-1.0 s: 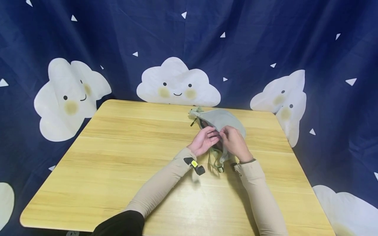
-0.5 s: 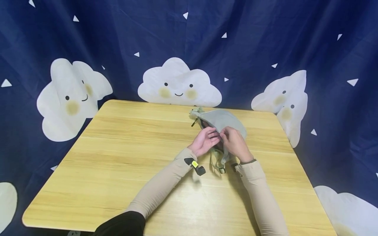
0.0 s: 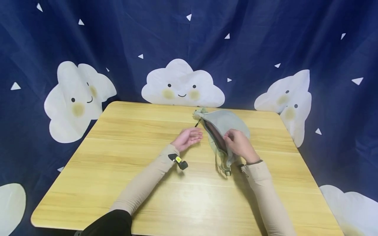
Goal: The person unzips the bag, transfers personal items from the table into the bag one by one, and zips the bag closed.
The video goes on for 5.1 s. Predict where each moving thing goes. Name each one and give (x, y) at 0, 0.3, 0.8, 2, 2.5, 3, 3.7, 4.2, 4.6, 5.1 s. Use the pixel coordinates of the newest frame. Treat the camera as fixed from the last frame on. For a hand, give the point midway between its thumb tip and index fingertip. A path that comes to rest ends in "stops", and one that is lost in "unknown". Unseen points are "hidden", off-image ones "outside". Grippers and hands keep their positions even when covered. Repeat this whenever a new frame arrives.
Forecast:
gray-green zippered waist bag: (226, 129) (226, 132) (226, 132) (224, 133) (214, 131) (203, 129) (192, 126) stops
left hand: (198, 129) (187, 121) (190, 111) (191, 120) (180, 128) (167, 136) (158, 136) (161, 138) stops
right hand: (224, 138) (237, 137) (252, 143) (243, 143) (236, 136) (224, 130) (212, 123) (217, 120) (203, 114) (179, 129)

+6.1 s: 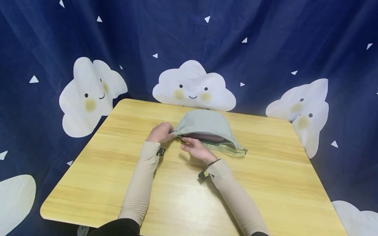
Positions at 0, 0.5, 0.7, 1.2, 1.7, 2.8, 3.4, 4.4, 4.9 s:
right hand: (180, 142) (177, 143) (176, 144) (180, 143) (181, 144) (184, 142) (187, 142) (191, 141) (193, 140)

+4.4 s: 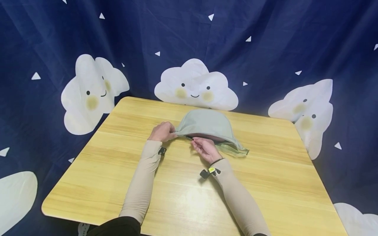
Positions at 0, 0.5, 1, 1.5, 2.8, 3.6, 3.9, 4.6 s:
right hand: (193, 140) (195, 140) (194, 140) (194, 140) (197, 140) (200, 140) (200, 140) (203, 141)

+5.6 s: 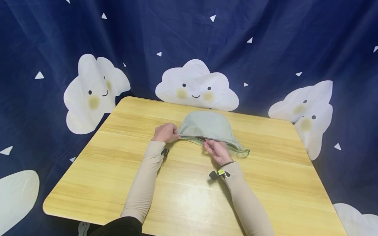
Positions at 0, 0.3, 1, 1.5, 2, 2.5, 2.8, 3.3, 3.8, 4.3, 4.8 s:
right hand: (205, 141) (205, 141) (208, 142) (211, 143) (208, 144) (210, 144) (211, 144) (213, 144) stops

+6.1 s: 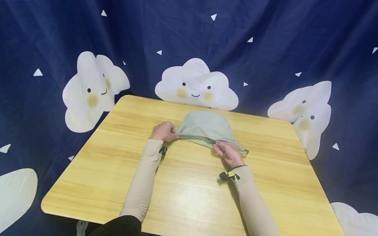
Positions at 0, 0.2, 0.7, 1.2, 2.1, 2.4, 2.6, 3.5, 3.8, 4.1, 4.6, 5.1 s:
right hand: (215, 144) (215, 144) (216, 144) (217, 144) (217, 144) (219, 144) (218, 144) (220, 145) (220, 144) (221, 144) stops

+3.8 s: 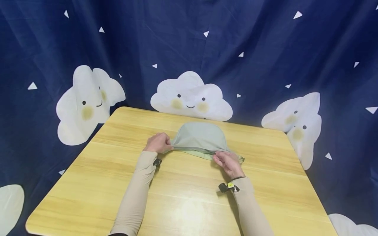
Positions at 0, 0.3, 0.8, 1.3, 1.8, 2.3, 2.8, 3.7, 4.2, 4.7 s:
right hand: (215, 154) (216, 154) (217, 153) (218, 153) (219, 153) (221, 153) (221, 154) (224, 153) (226, 153) (227, 153)

